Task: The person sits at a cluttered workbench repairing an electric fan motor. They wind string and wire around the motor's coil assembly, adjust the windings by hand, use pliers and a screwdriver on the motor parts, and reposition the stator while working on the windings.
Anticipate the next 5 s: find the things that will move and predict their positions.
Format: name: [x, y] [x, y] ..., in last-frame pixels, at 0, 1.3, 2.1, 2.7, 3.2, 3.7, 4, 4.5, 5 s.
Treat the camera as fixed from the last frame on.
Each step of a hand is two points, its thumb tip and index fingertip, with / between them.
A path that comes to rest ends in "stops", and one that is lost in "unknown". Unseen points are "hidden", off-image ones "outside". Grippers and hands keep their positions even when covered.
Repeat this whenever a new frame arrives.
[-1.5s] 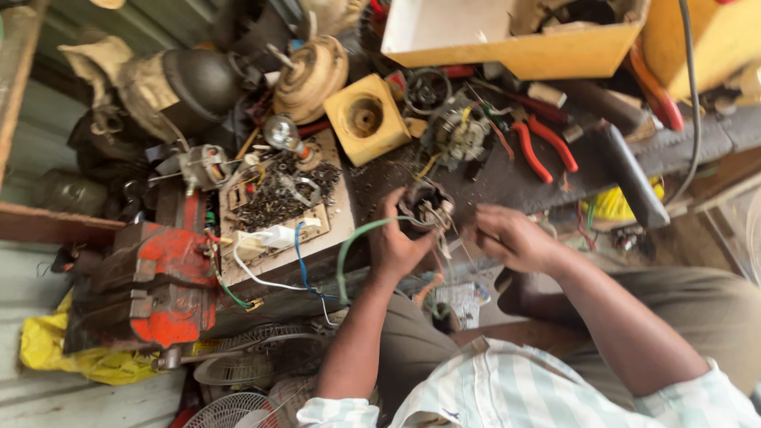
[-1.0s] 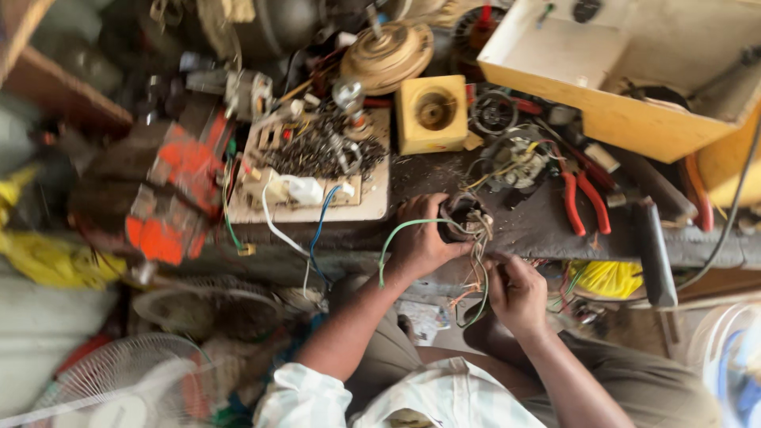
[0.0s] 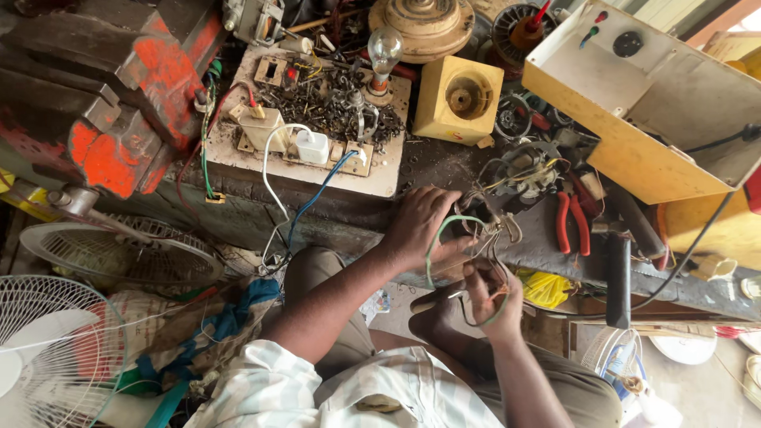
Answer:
small motor stator with lead wires: [474, 218] [476, 216] [490, 220] [489, 222] [486, 227] [485, 217] stops
left hand: [473, 243]/[457, 191] [469, 211]/[467, 204] [481, 206]/[477, 199] [485, 210]/[479, 202] [479, 217]/[477, 209] [479, 212]/[479, 203] [478, 211]/[477, 203] [478, 215]/[476, 206] [481, 216]/[473, 208]
right hand: [470, 271]/[467, 266] [480, 261]/[490, 260] [486, 268]/[488, 250] [497, 265]/[496, 256] [492, 275]/[496, 267] [500, 253]/[500, 244] [506, 251]/[506, 244] [497, 263]/[504, 250] [493, 262]/[500, 251]

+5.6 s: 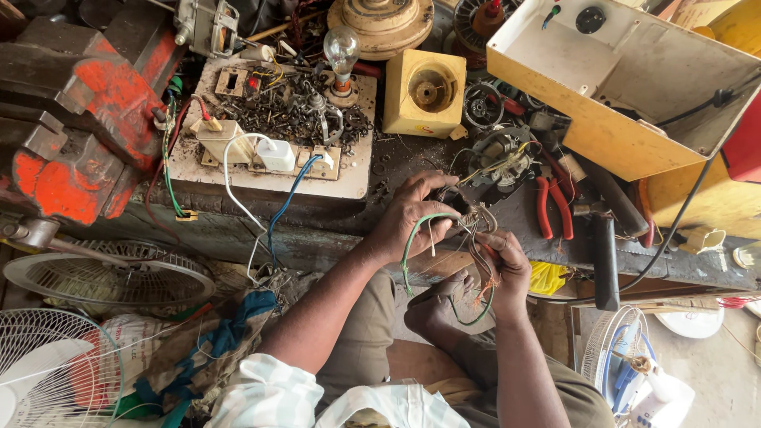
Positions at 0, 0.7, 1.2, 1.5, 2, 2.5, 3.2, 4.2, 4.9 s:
small motor stator with lead wires: [454, 207] [457, 209] [459, 210] [461, 211] [452, 211] [433, 213] [440, 214] [423, 208] [434, 211]
left hand: [447, 224]/[456, 215] [448, 225]/[454, 211] [452, 226]/[455, 207] [451, 225]/[456, 207] [442, 222]/[448, 208] [436, 226]/[442, 207] [438, 237]/[446, 208] [422, 210]/[423, 206] [418, 270]/[415, 262]
right hand: [476, 250]/[478, 237] [480, 250]/[478, 237] [487, 243]/[479, 237] [492, 241]/[485, 240] [435, 310]/[434, 307] [456, 307]/[451, 296] [429, 303]/[423, 298] [425, 315]/[421, 306] [417, 311]/[424, 321]

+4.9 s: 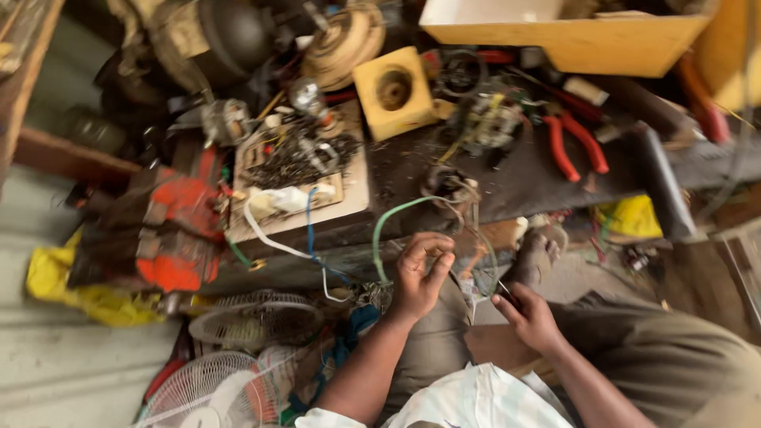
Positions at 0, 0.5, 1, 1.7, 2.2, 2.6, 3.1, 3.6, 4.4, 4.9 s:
small motor stator with lead wires: [449, 190] [449, 190] [449, 190] [462, 184] stops
short white wire sleeve: [504, 289] [440, 287] hidden hidden hidden [485, 207] [485, 206] [487, 204] [492, 200] [498, 264]
left hand: [448, 253]/[447, 246] [307, 262]/[361, 251] [341, 274]/[371, 258] [448, 218]/[444, 186] [458, 200]/[451, 189] [458, 188]/[453, 181] stops
right hand: [485, 291]/[498, 300] [421, 314]/[428, 299] [391, 303]/[405, 301] [479, 223]/[481, 217] [472, 242]/[471, 223] [497, 218]/[496, 207] [493, 216]/[495, 207] [495, 213]/[496, 204] [500, 206]/[503, 199] [507, 223]/[503, 218]

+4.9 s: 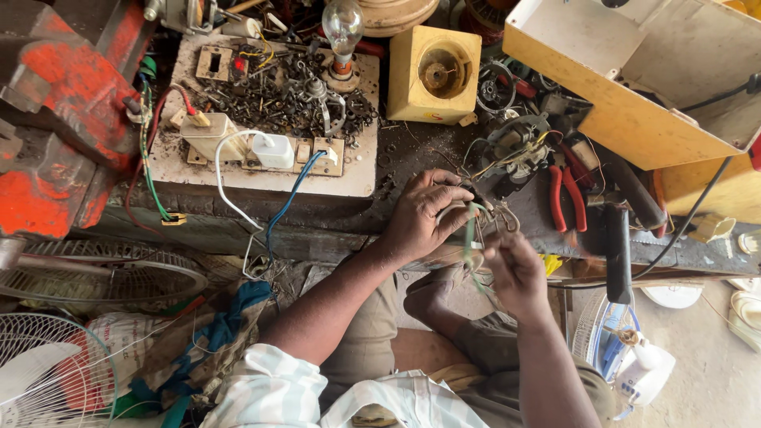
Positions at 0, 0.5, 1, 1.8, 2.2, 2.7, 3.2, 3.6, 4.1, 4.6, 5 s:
small motor stator with lead wires: [472, 200] [475, 205] [474, 206] [469, 209] [466, 209] [465, 209] [457, 216] stops
short white wire sleeve: [469, 288] [455, 349] [465, 300] [437, 307] [431, 311] [429, 310] [430, 315] [433, 312] [439, 263] [452, 256] [443, 261]
left hand: [474, 213]/[469, 197] [463, 213]/[470, 195] [462, 222]/[474, 202] [448, 228]/[465, 206] [442, 228]/[460, 206] [441, 235]/[457, 211] [438, 244]/[454, 212] [445, 237]/[446, 216] [446, 232]/[449, 218] [455, 246]/[457, 213] [455, 246]/[455, 217]
right hand: [487, 252]/[487, 247] [462, 345]/[467, 346] [466, 296]/[464, 298] [439, 306]/[439, 303] [431, 310]/[430, 307] [431, 311]/[429, 304] [431, 315]/[431, 308] [434, 315]/[434, 306] [444, 278]/[449, 264] [460, 268]/[463, 258] [452, 271]/[455, 266]

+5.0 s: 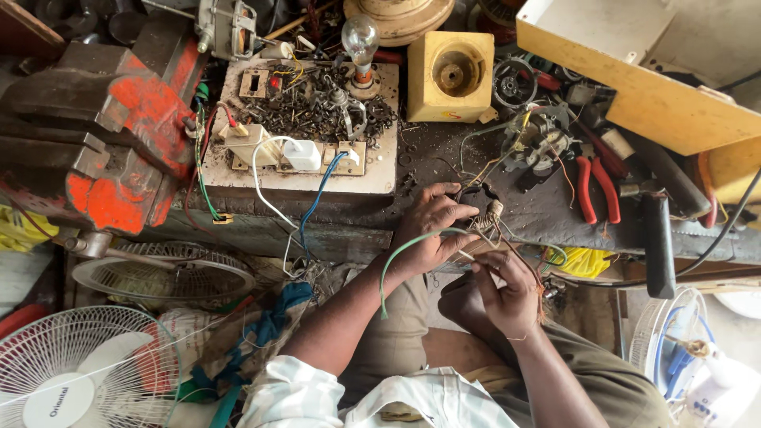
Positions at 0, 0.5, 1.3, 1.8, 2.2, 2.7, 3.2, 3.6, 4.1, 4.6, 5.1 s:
short white wire sleeve: [467, 256] [471, 243] [471, 248] [486, 242] [495, 240] [495, 240] [497, 242] [488, 284] [479, 323] stops
left hand: [477, 239]/[475, 210] [461, 221]/[474, 207] [462, 232]/[475, 208] [475, 225]/[475, 214] [476, 226]/[476, 214] [475, 225]/[476, 215] [477, 231]/[475, 206] [474, 231]/[473, 206] [454, 232]/[468, 210] [447, 227]/[466, 208] [447, 224]/[466, 209]
right hand: [477, 266]/[480, 259] [480, 255]/[480, 244] [474, 257]/[479, 247] [492, 254]/[498, 249] [497, 245]/[503, 236] [492, 244]/[496, 235] [495, 241]/[496, 229] [488, 313]/[487, 306] [483, 325]/[486, 320] stops

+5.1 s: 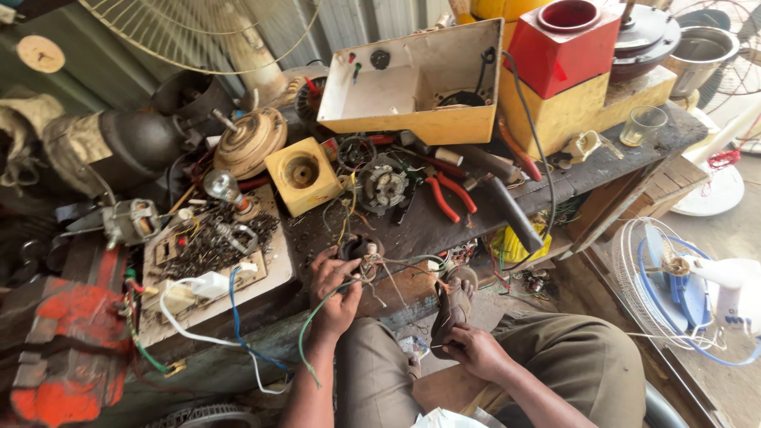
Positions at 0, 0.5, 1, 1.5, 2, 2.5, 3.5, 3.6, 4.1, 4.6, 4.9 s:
short white wire sleeve: [439, 346] [432, 341] [387, 274] [399, 274] [393, 273] [394, 274] hidden hidden hidden hidden hidden
left hand: [355, 279]/[358, 260] [364, 276]/[364, 259] [379, 276]/[364, 260] [387, 280]/[367, 260] [388, 278]/[367, 261] [388, 279]/[366, 260] [392, 316]/[355, 251] [389, 309]/[355, 249] [368, 287]/[356, 258] [360, 276]/[359, 261] [363, 276]/[364, 259]
right hand: [440, 348]/[442, 339] [447, 347]/[438, 335] [402, 282]/[396, 275] [408, 283]/[403, 276] [399, 281]/[392, 272] [401, 282]/[392, 272] [447, 309]/[431, 310] [454, 331]/[436, 333] [445, 353]/[440, 347] [434, 373]/[434, 363] [433, 381]/[428, 368]

